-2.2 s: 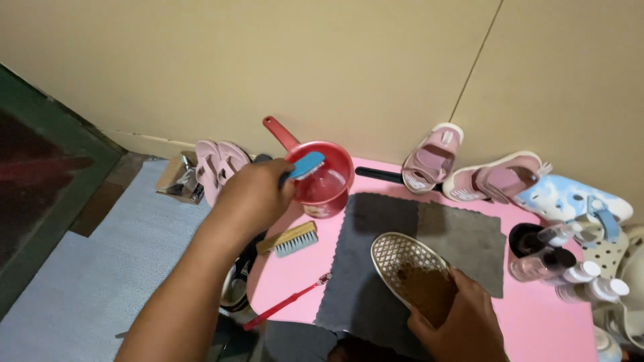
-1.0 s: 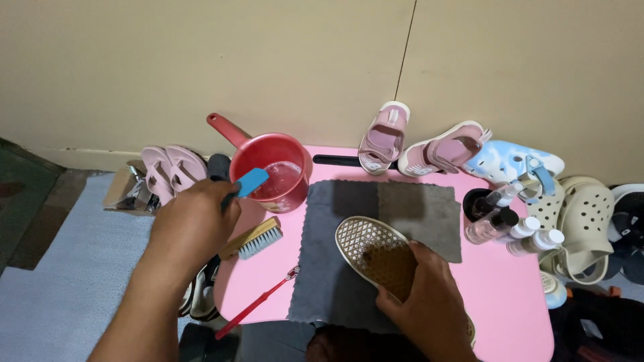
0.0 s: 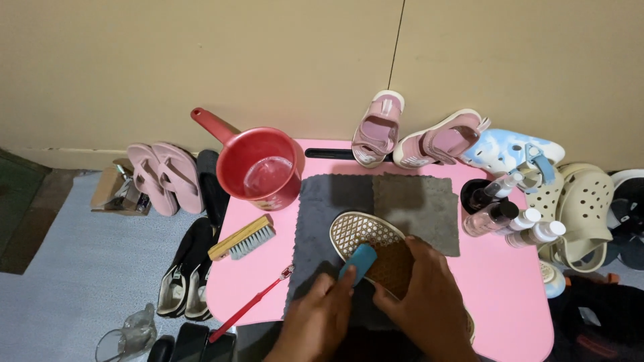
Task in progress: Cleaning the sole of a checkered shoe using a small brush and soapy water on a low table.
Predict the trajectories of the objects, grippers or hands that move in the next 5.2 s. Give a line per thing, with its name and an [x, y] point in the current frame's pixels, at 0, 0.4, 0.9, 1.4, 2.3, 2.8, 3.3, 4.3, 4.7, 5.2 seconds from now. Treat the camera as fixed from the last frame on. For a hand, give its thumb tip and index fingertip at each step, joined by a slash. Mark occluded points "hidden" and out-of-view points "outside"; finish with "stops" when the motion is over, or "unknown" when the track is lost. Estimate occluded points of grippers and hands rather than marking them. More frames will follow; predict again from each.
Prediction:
small blue scrub brush: [357, 264] [341, 250] [341, 259] [347, 261] [358, 246] [357, 251] [346, 258] [343, 263] [372, 246] [363, 231]
left hand: [342, 286]/[343, 275] [336, 277]/[333, 269] [334, 294]/[342, 264] [336, 296]/[342, 264] [343, 286]/[352, 251] [344, 285]/[349, 252] [335, 286]/[345, 259] [329, 290]/[340, 263] [354, 279]/[367, 249] [357, 261]/[365, 234]

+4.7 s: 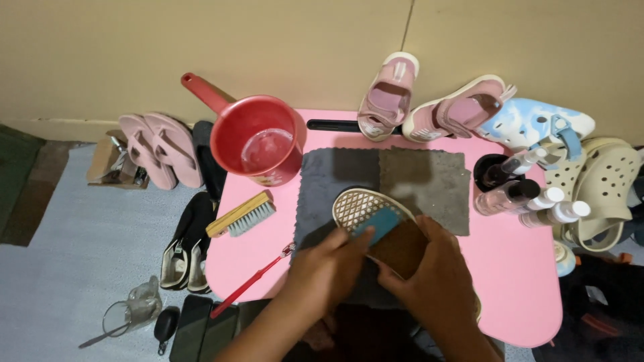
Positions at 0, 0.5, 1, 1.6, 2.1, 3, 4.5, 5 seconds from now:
small blue scrub brush: [377, 226] [368, 210] [382, 208] [371, 203] [393, 214] [384, 207] [341, 240] [330, 204]
left hand: [357, 260]/[372, 228] [361, 241]/[370, 213] [372, 238]/[378, 211] [368, 227]/[366, 216] [377, 245]/[388, 217] [370, 241]/[378, 212] [337, 274]/[335, 242] [329, 236]/[326, 211]

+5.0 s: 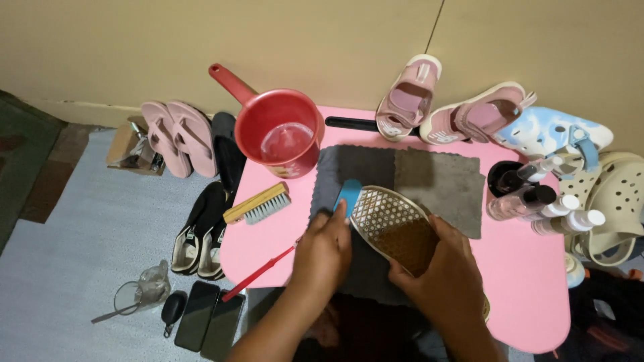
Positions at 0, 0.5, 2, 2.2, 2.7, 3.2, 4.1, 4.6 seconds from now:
small blue scrub brush: [347, 198] [352, 195] [395, 218] [356, 209] [299, 175] [273, 124] [274, 129] [275, 137]
left hand: [344, 229]/[343, 204] [347, 223]/[346, 198] [377, 248]/[388, 221] [347, 241]/[357, 210] [287, 214]/[296, 177] [256, 135]/[254, 142] [253, 142]/[252, 148] [261, 151]/[261, 147]

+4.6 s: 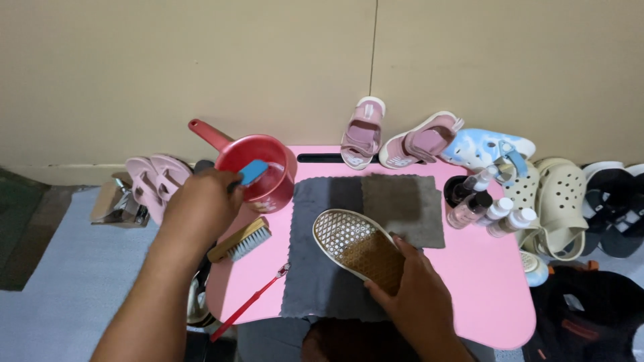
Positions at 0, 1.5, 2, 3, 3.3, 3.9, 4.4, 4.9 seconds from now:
small blue scrub brush: [250, 174] [326, 251] [336, 250] [358, 256] [352, 246] [351, 235] [350, 224] [363, 229]
left hand: [237, 187]/[237, 184] [325, 291]/[323, 260] [331, 292]/[336, 260] [346, 288]/[350, 259] [342, 282]/[347, 252] [347, 269]/[350, 241] [344, 263]/[350, 233] [356, 264]/[363, 232]

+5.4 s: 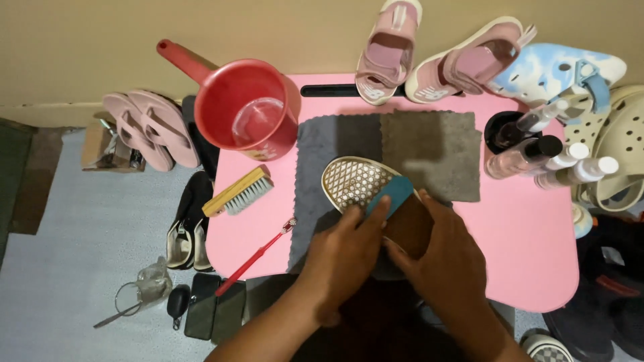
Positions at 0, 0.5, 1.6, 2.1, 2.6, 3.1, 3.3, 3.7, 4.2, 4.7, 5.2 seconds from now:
small blue scrub brush: [389, 197] [361, 216] [329, 195] [358, 190] [376, 184] [367, 170] [369, 170] [373, 176] [388, 185] [352, 165] [320, 173]
left hand: [376, 233]/[382, 203] [351, 257]/[352, 224] [330, 230]/[329, 199] [349, 212]/[350, 202] [359, 220]/[366, 179] [364, 201]/[358, 169] [358, 214]/[366, 170] [354, 213]/[363, 173] [375, 217]/[382, 182] [343, 206]/[348, 167] [320, 204]/[316, 176]

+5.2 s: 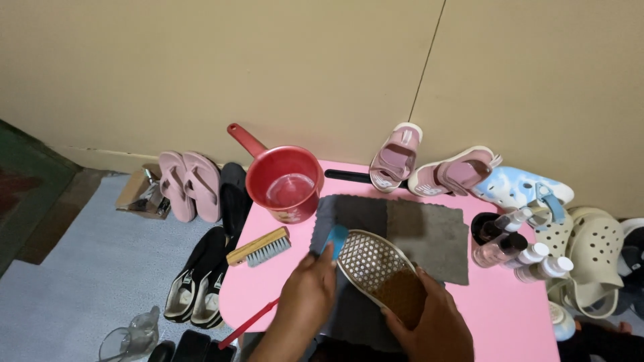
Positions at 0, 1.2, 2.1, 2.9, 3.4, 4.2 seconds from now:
small blue scrub brush: [335, 242] [343, 263] [353, 291] [352, 282] [334, 244] [380, 251]
left hand: [332, 269]/[332, 244] [337, 297]/[340, 267] [344, 324]/[349, 292] [337, 310]/[342, 278] [332, 276]/[332, 249] [376, 269]/[366, 250]

